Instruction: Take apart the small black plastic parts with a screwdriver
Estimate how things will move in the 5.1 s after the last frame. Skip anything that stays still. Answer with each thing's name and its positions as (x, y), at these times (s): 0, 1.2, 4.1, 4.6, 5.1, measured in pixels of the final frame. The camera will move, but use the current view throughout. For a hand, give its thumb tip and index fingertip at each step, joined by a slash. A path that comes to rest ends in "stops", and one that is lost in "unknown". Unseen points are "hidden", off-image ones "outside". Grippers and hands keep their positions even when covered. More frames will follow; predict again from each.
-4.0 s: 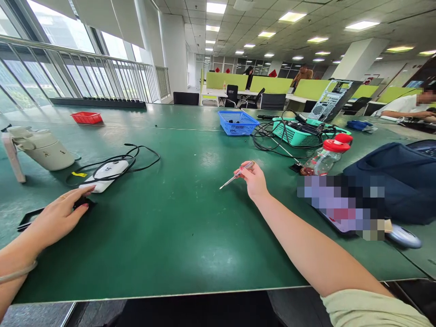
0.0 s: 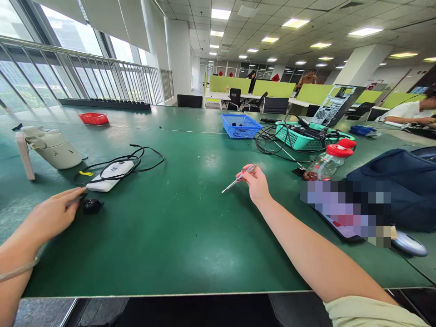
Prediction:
square black plastic part: (92, 206) (89, 206) (207, 199) stops
left hand: (78, 196)/(84, 188) (95, 203)/(97, 195) unknown

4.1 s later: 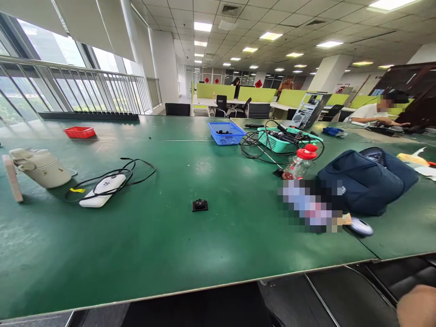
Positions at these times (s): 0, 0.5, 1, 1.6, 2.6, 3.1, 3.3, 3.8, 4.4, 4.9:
small screwdriver with clear handle: hidden hidden (227, 185) (219, 188) (215, 186) (217, 186) (217, 186) (214, 186) (214, 187) (217, 190)

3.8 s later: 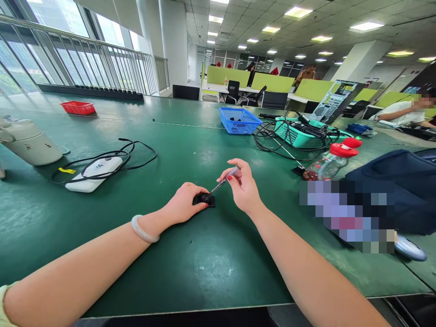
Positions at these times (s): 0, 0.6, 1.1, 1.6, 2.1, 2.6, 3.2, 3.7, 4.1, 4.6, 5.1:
small screwdriver with clear handle: (225, 179) (226, 180) (226, 183) (228, 179) (226, 183) (225, 187) (225, 185) (229, 183) (220, 187) (222, 184) (225, 181)
right hand: (227, 175)/(228, 164) (226, 174)/(230, 165) (229, 173)/(235, 168) (231, 170)/(237, 163) (227, 174)/(234, 171) (229, 177)/(235, 172) (223, 183)/(229, 175) (229, 181)/(229, 169) (219, 186)/(216, 176) (217, 183)/(216, 173) (228, 180)/(223, 169)

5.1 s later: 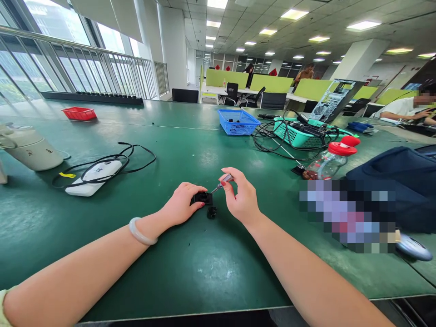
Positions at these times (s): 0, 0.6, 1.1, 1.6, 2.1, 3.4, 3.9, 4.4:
small screwdriver with clear handle: (222, 183) (223, 184) (213, 188) (225, 183) (230, 184) (239, 178) (235, 182) (234, 183)
square black plastic part: (202, 197) (203, 198) (204, 198) (204, 199) (206, 201) (69, 195) (69, 207) (69, 207)
small round black plastic insert: (212, 213) (212, 213) (212, 213) (212, 213) (212, 213) hidden (48, 201) (46, 200)
left hand: (202, 204)/(207, 193) (201, 200)/(209, 193) (200, 201)/(209, 195) (190, 192)/(197, 188) (216, 221)/(218, 192) (79, 191)/(72, 189) (61, 199)/(59, 190) (45, 200)/(55, 190)
right hand: (225, 182)/(220, 171) (225, 182)/(224, 169) (214, 190)/(206, 180) (225, 186)/(223, 176) (232, 182)/(232, 169) (243, 171)/(250, 159) (238, 173)/(245, 162) (237, 175)/(243, 163)

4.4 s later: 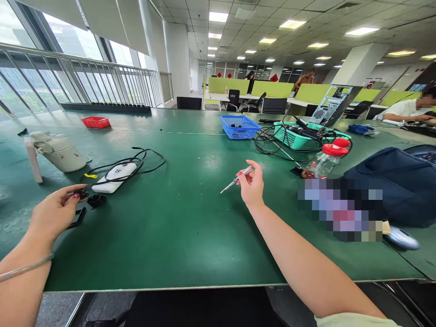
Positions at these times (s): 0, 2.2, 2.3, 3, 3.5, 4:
square black plastic part: (97, 200) (97, 200) (92, 199) (92, 201) (96, 200) (140, 194)
left hand: (78, 194)/(83, 186) (84, 192)/(80, 183) (95, 193)/(91, 184) (99, 197)/(96, 191) (98, 198)/(93, 197) (142, 198)/(142, 192)
right hand: (240, 173)/(245, 162) (237, 174)/(241, 162) (237, 174)/(241, 163) (237, 174)/(241, 163) (235, 175)/(240, 162) (227, 179)/(227, 166)

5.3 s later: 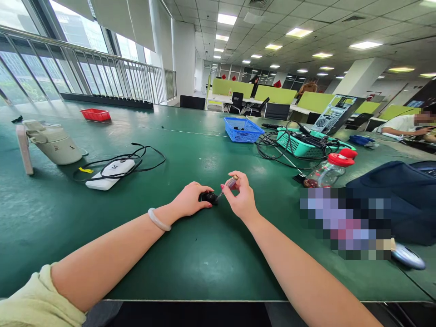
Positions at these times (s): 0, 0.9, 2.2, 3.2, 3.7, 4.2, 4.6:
right hand: (222, 186)/(228, 177) (227, 183)/(231, 174) (231, 182)/(236, 170) (236, 177)/(242, 170) (234, 178)/(243, 178) (233, 185)/(241, 182) (230, 187)/(235, 180)

